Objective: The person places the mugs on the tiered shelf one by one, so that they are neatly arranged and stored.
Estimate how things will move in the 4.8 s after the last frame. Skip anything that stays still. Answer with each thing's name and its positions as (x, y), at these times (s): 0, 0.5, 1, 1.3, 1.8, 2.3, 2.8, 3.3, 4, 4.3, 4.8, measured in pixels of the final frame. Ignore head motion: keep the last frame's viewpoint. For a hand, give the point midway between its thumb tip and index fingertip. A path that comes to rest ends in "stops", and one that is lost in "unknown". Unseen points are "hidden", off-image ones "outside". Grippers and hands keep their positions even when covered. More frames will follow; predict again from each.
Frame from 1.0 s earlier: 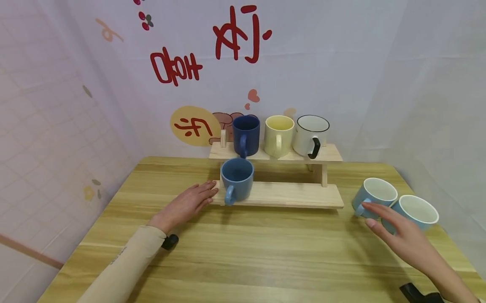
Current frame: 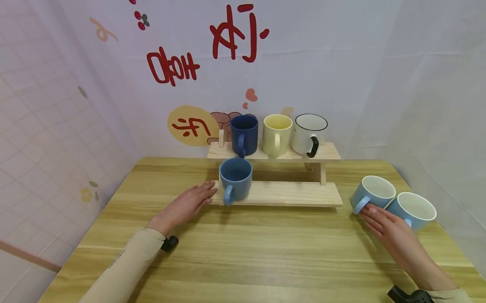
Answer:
light blue mug with white interior: (373, 194) (373, 194) (371, 193) (374, 189) (375, 184) (355, 180) (336, 178) (314, 179) (289, 180) (280, 181) (275, 181)
right hand: (370, 209) (363, 202) (365, 203) (371, 199) (373, 199) (355, 200) (335, 200) (313, 201) (286, 202) (278, 200) (271, 199)

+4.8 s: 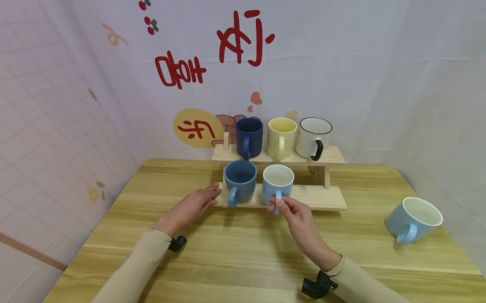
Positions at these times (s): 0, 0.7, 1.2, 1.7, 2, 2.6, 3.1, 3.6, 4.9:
right hand: (274, 202) (269, 201) (269, 199) (277, 200) (291, 199) (332, 207) (381, 218) (428, 239) (407, 232)

